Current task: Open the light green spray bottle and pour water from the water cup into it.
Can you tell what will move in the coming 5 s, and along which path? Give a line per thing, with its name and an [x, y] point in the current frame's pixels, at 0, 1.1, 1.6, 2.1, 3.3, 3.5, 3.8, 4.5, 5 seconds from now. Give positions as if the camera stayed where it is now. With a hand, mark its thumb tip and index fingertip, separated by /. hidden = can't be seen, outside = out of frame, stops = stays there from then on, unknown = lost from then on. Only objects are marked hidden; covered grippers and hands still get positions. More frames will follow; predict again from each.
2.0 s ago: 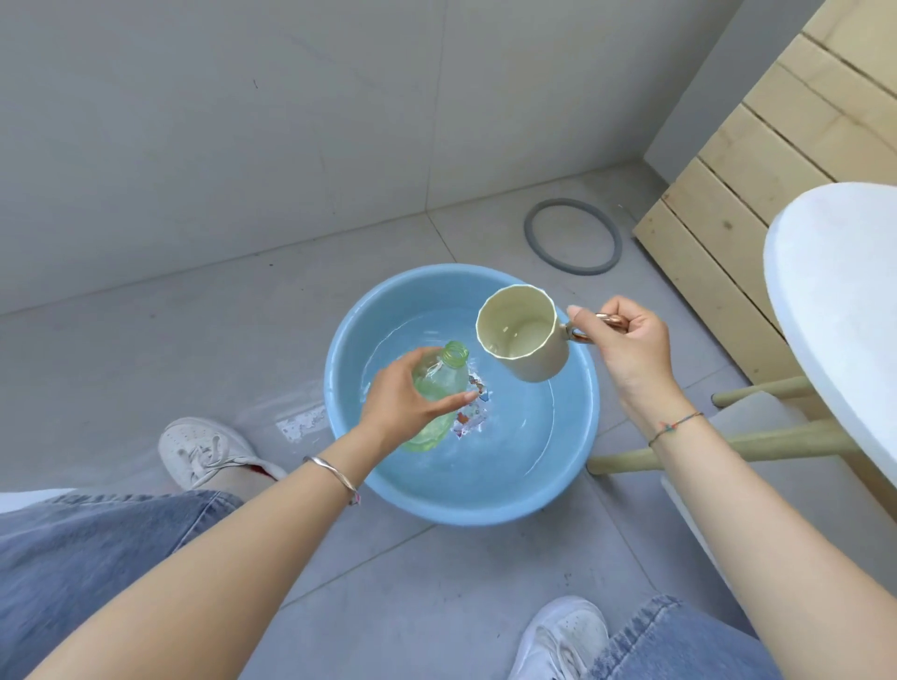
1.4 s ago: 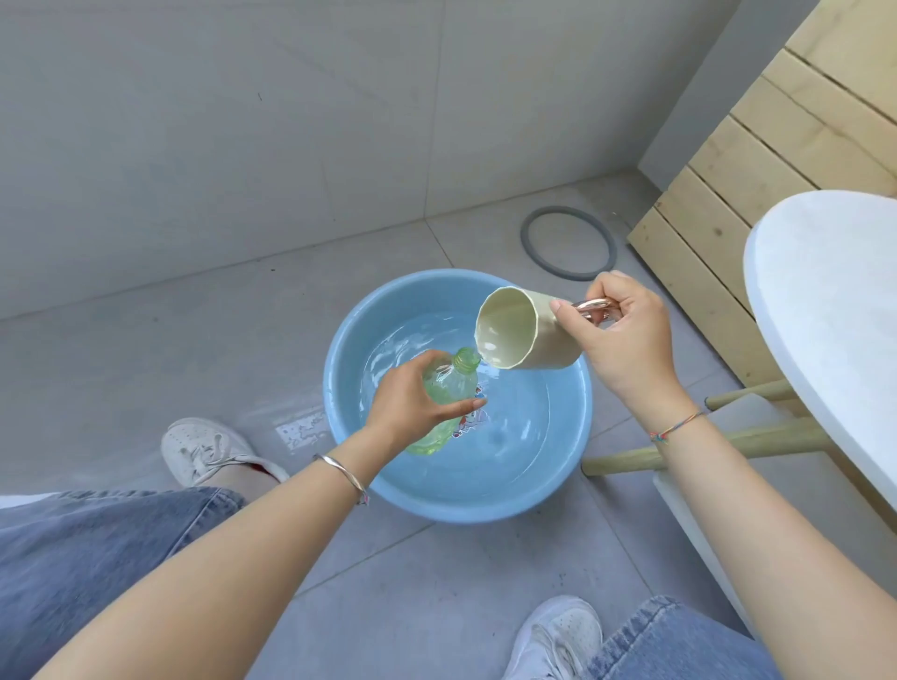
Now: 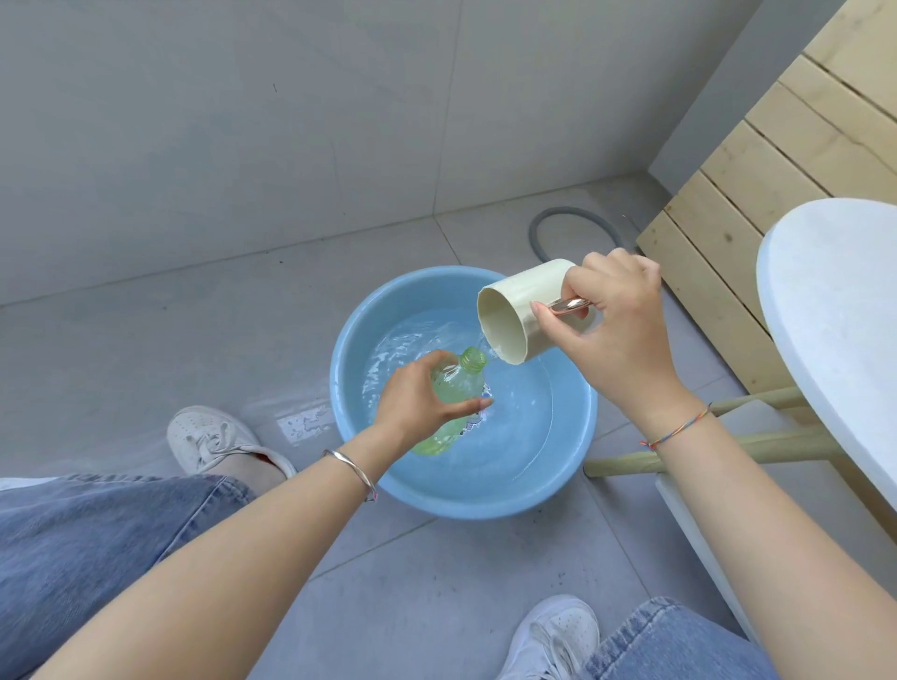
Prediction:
light green textured spray bottle: [451, 398] [432, 396] [417, 401] [415, 398] [442, 399] [441, 400] [443, 403] [432, 404] [412, 407]
cream mug with metal ring handle: [528, 311] [517, 397] [506, 424] [498, 375] [518, 318] [514, 315] [506, 314] [507, 345] [506, 423]
left hand: [491, 399]/[458, 360] [467, 395]/[434, 360] [452, 399]/[421, 370] [451, 395]/[420, 364] [481, 399]/[446, 360] [480, 400]/[445, 361] [482, 403]/[446, 362] [469, 404]/[436, 368] [448, 406]/[417, 374]
right hand: [539, 300]/[575, 312] [537, 371]/[561, 390] [515, 408]/[528, 419] [538, 361]/[563, 374] [534, 302]/[567, 315] [531, 302]/[560, 314] [520, 306]/[549, 321] [538, 324]/[563, 345] [511, 415]/[524, 419]

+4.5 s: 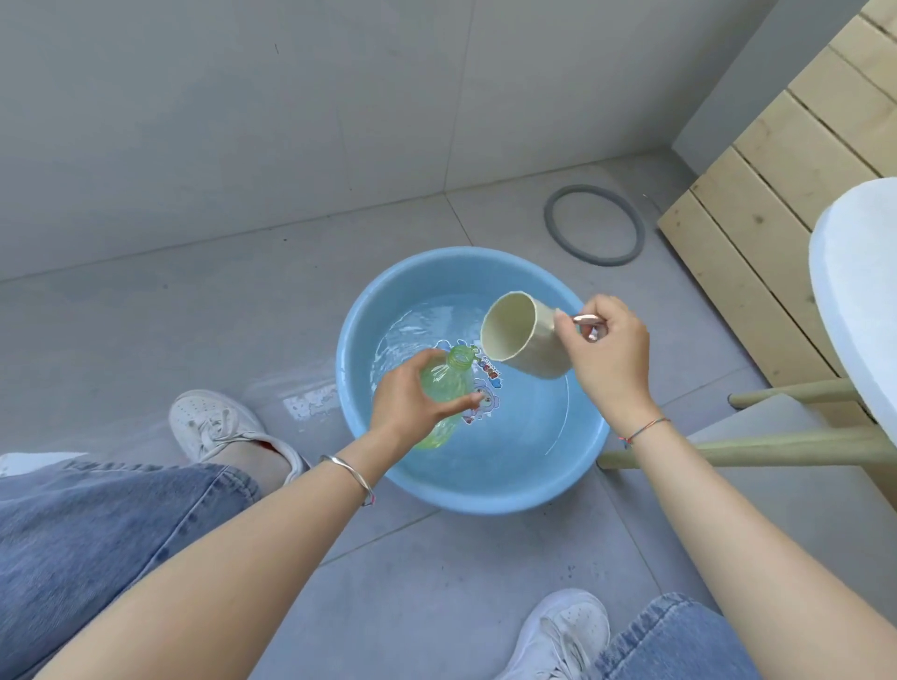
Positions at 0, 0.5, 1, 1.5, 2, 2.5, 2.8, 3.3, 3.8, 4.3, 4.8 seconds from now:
light green textured spray bottle: [443, 394] [422, 396] [421, 393] [446, 393] [454, 392] [452, 395] [452, 396] [456, 394] [459, 394] [446, 394] [432, 396]
cream mug with metal ring handle: [526, 334] [519, 414] [513, 400] [527, 325] [538, 324] [541, 315] [541, 310] [534, 307] [516, 310] [536, 369] [517, 411]
left hand: [482, 395]/[447, 356] [459, 396]/[427, 361] [458, 393]/[424, 356] [485, 396]/[449, 351] [495, 397]/[457, 351] [491, 397]/[454, 351] [491, 399]/[454, 351] [495, 398]/[457, 352] [499, 397]/[459, 348] [488, 396]/[450, 353] [468, 400]/[432, 361]
right hand: [559, 313]/[587, 336] [524, 405]/[538, 410] [540, 388]/[563, 395] [574, 300]/[607, 325] [570, 296]/[610, 318] [568, 292]/[606, 309] [562, 291]/[601, 304] [548, 294]/[584, 308] [530, 308]/[556, 325] [548, 352]/[568, 361] [522, 399]/[538, 406]

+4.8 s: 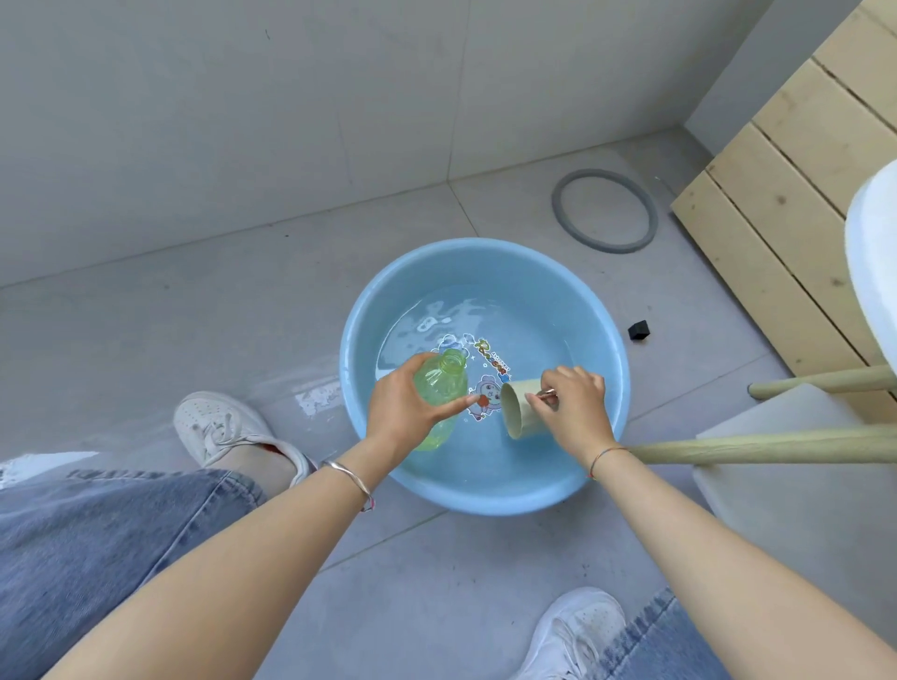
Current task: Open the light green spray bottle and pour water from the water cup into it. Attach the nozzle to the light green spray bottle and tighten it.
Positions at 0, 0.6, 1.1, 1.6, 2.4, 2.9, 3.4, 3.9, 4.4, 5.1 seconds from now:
light green textured spray bottle: [439, 394] [436, 391] [447, 388] [451, 390] [459, 386] [542, 310] outside outside outside outside
cream mug with metal ring handle: [527, 408] [514, 368] [512, 327] [516, 329] [587, 366] outside hidden hidden hidden hidden
left hand: [476, 398]/[438, 358] [476, 395]/[438, 354] [486, 391]/[444, 344] [490, 393]/[447, 346] [503, 387]/[457, 339] [634, 309]/[561, 242] outside unknown
right hand: [532, 395]/[549, 402] [554, 349]/[583, 361] [558, 283]/[594, 305] [538, 289]/[570, 306] [593, 330]/[617, 350] [830, 196]/[870, 243] outside outside outside unknown

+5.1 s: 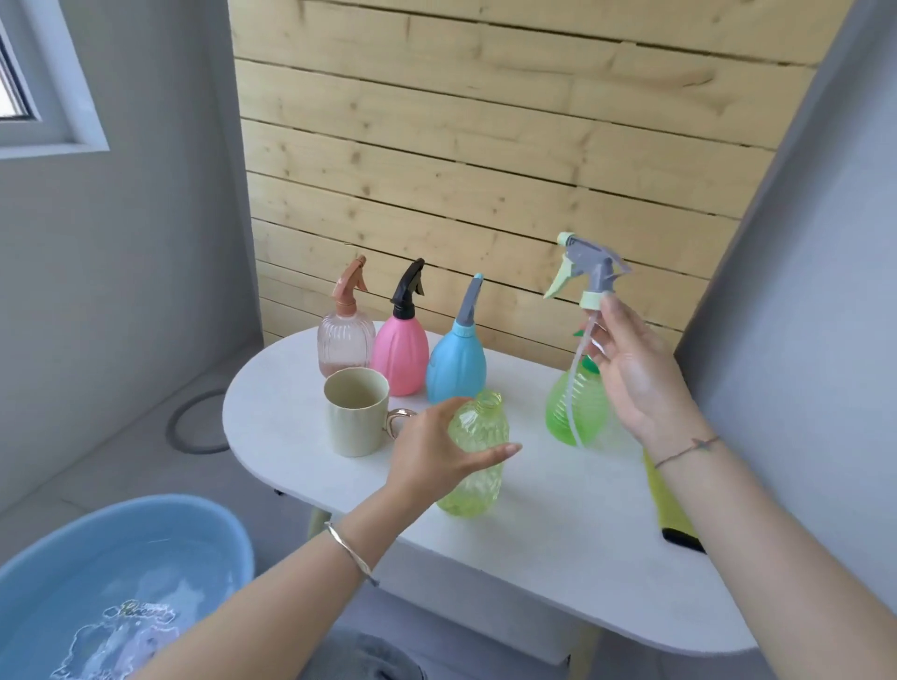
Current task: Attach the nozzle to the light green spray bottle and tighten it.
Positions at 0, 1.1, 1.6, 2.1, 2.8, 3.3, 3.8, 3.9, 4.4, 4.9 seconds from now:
light green textured spray bottle: [474, 457] [487, 456] [483, 459] [497, 458] [492, 457] [488, 455] [487, 451] [488, 450] [504, 454] [519, 448]
grey and pale green spray nozzle: [589, 266] [551, 235] [514, 360] [524, 364] [538, 363] [533, 372] [530, 365] [531, 365] [541, 367] [555, 367]
left hand: [519, 444]/[469, 397] [526, 441]/[474, 395] [503, 480]/[481, 408] [525, 475]/[497, 407] [531, 366]/[534, 347] [517, 352]/[533, 350] [490, 436]/[498, 391] [507, 468]/[507, 403] [526, 471]/[502, 408] [550, 464]/[503, 414]
right hand: [597, 294]/[593, 300] [549, 270]/[530, 260] [498, 404]/[490, 382] [500, 403]/[500, 382] [513, 408]/[550, 408] [498, 398]/[525, 395] [494, 392]/[514, 377] [493, 390]/[513, 380] [500, 390]/[522, 378] [510, 384]/[537, 378]

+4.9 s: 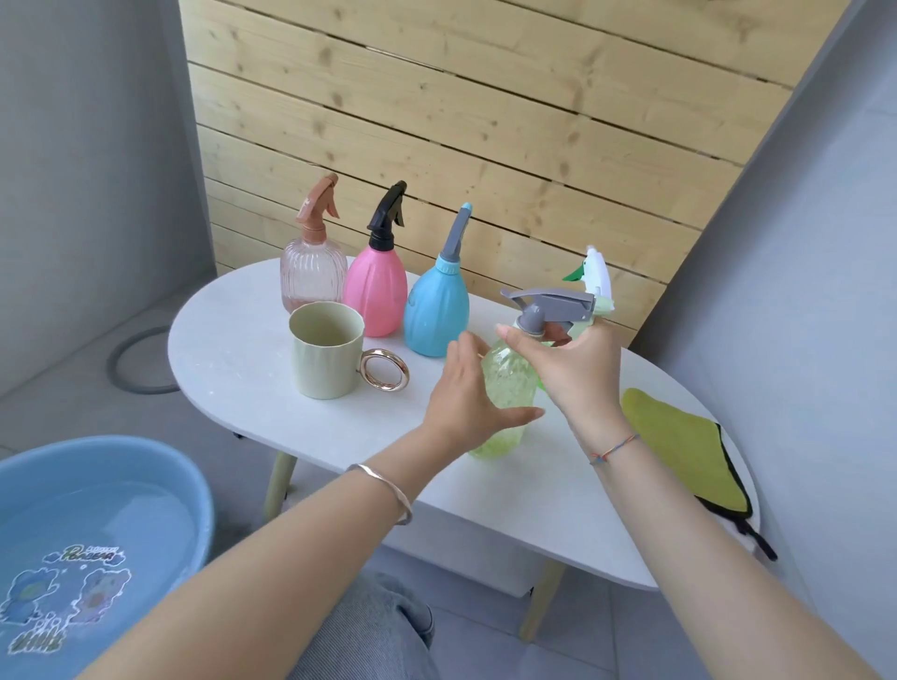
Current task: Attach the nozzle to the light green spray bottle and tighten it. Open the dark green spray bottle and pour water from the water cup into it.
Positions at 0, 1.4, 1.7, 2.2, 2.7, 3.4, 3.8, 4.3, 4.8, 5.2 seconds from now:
light green textured spray bottle: [503, 395] [506, 397] [507, 397] [508, 400] [512, 402] [513, 405] [519, 407] [522, 401] [503, 304] [498, 302]
grey and pale green spray nozzle: [552, 308] [559, 316] [559, 315] [563, 316] [566, 314] [563, 316] [568, 315] [564, 298] [541, 220] [529, 224]
left hand: [536, 412]/[488, 359] [538, 415]/[494, 360] [538, 416]/[493, 359] [532, 419]/[498, 349] [539, 418]/[495, 354] [530, 422]/[509, 358] [536, 415]/[509, 368] [474, 356]/[467, 316] [472, 288]/[440, 255] [472, 293]/[443, 259]
right hand: [502, 325]/[531, 320] [510, 336]/[520, 314] [515, 344]/[519, 311] [527, 338]/[531, 315] [536, 356]/[554, 338] [524, 338]/[520, 325] [525, 336]/[525, 323] [523, 336]/[535, 323] [515, 268]/[522, 255] [510, 272]/[514, 258]

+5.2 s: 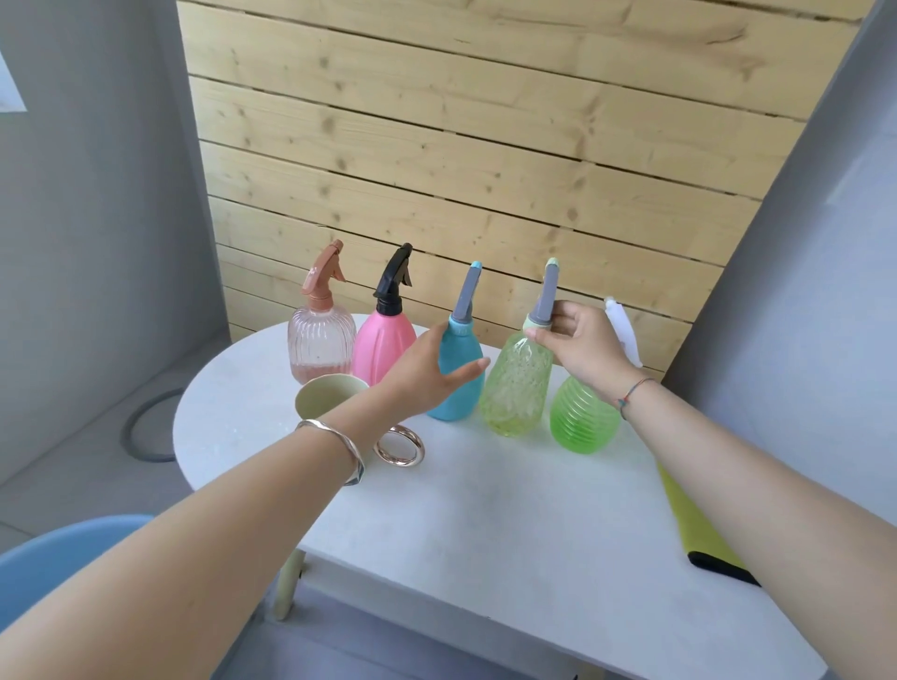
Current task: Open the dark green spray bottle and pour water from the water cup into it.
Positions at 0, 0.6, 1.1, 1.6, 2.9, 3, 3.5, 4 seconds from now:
dark green ribbed spray bottle: [586, 412] [586, 412] [579, 421] [551, 450] [534, 444] [528, 455] [448, 485] [391, 497]
white spray nozzle with green trigger: [622, 331] [622, 331] [620, 332] [609, 327] [579, 314] [578, 308] [536, 381] [482, 482]
left hand: [486, 358]/[453, 320] [505, 342]/[452, 296] [559, 411]/[501, 341] [579, 475]/[562, 429] [567, 407]/[554, 386] [569, 429]/[547, 402] [483, 459]/[477, 438] [418, 480]/[416, 449]
right hand: [525, 331]/[528, 315] [580, 357]/[639, 297] [583, 366]/[597, 364] [590, 365]/[566, 367] [564, 346]/[551, 345] [578, 338]/[558, 337] [538, 404]/[542, 384] [482, 501]/[498, 495]

